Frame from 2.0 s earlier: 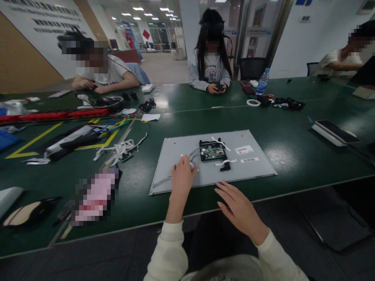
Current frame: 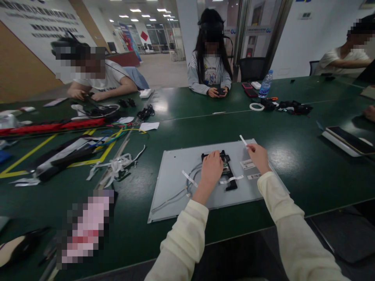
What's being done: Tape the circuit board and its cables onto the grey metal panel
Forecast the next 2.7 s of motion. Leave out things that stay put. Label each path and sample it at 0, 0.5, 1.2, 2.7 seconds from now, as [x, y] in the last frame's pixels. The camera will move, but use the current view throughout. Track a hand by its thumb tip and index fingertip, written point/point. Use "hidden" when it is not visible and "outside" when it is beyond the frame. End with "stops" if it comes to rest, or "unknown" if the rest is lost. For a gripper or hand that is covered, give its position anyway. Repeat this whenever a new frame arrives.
white tape strip: [244, 142] [242, 143] [224, 156] [226, 160]
right hand: [249, 147]/[246, 146] [248, 145]/[244, 143] [230, 158]/[227, 156] [237, 210]/[225, 186]

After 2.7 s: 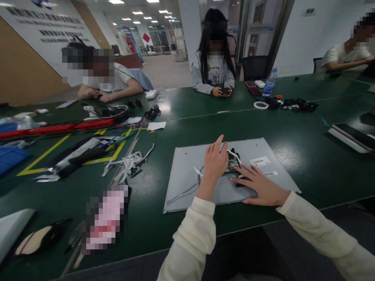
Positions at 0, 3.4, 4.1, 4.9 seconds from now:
grey metal panel: [226, 171] [291, 141] stops
circuit board in black frame with cables: [226, 162] [295, 134] [235, 157] [225, 165]
white tape strip: [234, 155] [303, 126] [245, 147] [234, 158]
white tape strip: hidden [313, 135] [246, 176] [236, 180]
white tape strip: [199, 172] [270, 128] [206, 159] [196, 169]
left hand: [224, 153]/[227, 144] [236, 163]/[236, 160] [232, 153]/[233, 142] [232, 165]/[227, 155]
right hand: [246, 202]/[234, 180] [302, 138]/[305, 139] [244, 159]/[243, 155] [265, 141]/[267, 136]

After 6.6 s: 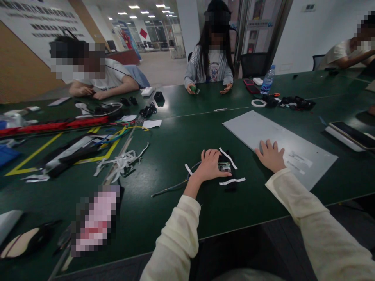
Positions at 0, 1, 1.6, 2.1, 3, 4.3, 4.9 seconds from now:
grey metal panel: [277, 146] [270, 148] [255, 158] [250, 164] [226, 169] [219, 169] [222, 172]
circuit board in black frame with cables: [220, 165] [218, 163] [217, 160] [215, 156] [224, 158] stops
white tape strip: [229, 158] [227, 156] [226, 152] [223, 145] [234, 152] [231, 152] [229, 152]
white tape strip: [232, 181] [231, 180] [231, 179] [230, 176] [239, 176] [236, 173] [232, 176]
white tape strip: [189, 170] [187, 172] [188, 175] [182, 173] [201, 176] [198, 170] [198, 175]
left hand: [232, 176]/[223, 156] [230, 174]/[222, 154] [230, 173]/[220, 150] [228, 169]/[218, 143] [237, 170]/[228, 150] [235, 167]/[225, 150] [227, 154]/[227, 149]
right hand: [257, 150]/[262, 142] [253, 155]/[256, 146] [246, 168]/[247, 155] [240, 187]/[236, 169] [272, 170]/[271, 158] [266, 168]/[264, 156] [237, 171]/[231, 157]

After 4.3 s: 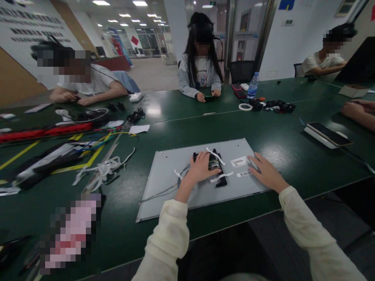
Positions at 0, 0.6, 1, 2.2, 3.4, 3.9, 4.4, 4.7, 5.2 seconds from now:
left hand: [220, 170]/[212, 154] [213, 158]/[214, 153] [214, 158]/[214, 153] [224, 164]/[220, 158] [225, 167]/[224, 164] [220, 167]/[221, 152] [221, 165]/[223, 154] [210, 170]/[215, 166] [211, 175]/[214, 168]
right hand: [251, 169]/[249, 158] [222, 174]/[217, 161] [223, 178]/[220, 164] [235, 171]/[231, 168] [232, 174]/[227, 166] [229, 174]/[223, 167] [234, 171]/[230, 165] [228, 176]/[227, 174] [229, 175]/[230, 176]

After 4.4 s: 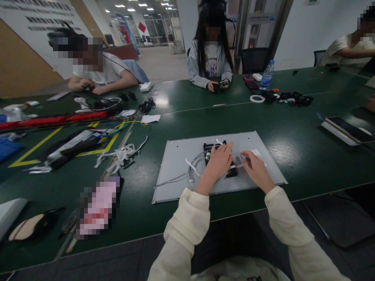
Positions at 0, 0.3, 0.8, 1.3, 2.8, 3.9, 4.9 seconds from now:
white tape strip: [236, 166] [231, 168] [231, 164] [233, 166] [229, 169] [226, 168] [226, 168]
left hand: [231, 155]/[233, 144] [220, 159]/[225, 155] [221, 164]/[224, 157] [228, 166]/[227, 164] [193, 162]/[190, 157] [186, 156]/[185, 158] [186, 160]/[187, 159]
right hand: [244, 161]/[240, 155] [238, 166]/[236, 164] [239, 165]/[240, 166] [239, 163]/[238, 166] [245, 165]/[242, 162] [208, 179]/[201, 173] [198, 185]/[191, 176]

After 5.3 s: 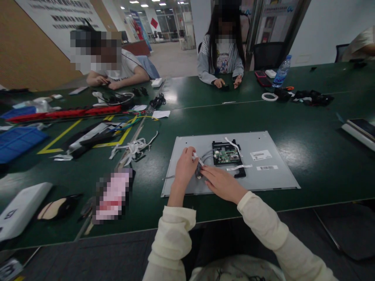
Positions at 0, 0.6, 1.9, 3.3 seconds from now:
grey metal panel: [228, 162] [228, 162] [228, 162] [233, 154]
white tape strip: [200, 160] [200, 162] [200, 154] [207, 150]
left hand: [196, 159]/[198, 154] [196, 156]/[198, 156] [196, 158]/[199, 150] [190, 162]/[191, 156]
right hand: [206, 182]/[199, 172] [205, 192]/[201, 172] [203, 184]/[201, 164] [214, 175]/[208, 161]

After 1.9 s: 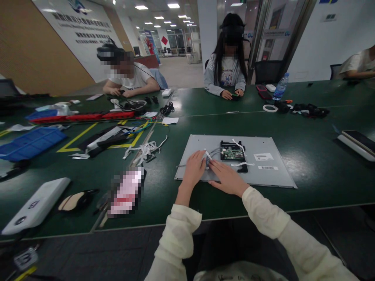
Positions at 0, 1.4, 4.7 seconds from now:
grey metal panel: [233, 159] [239, 154] [298, 141]
left hand: [204, 159]/[206, 152] [199, 162]/[200, 157] [210, 170]/[213, 170]
right hand: [210, 183]/[208, 165] [220, 175]/[215, 163] unknown

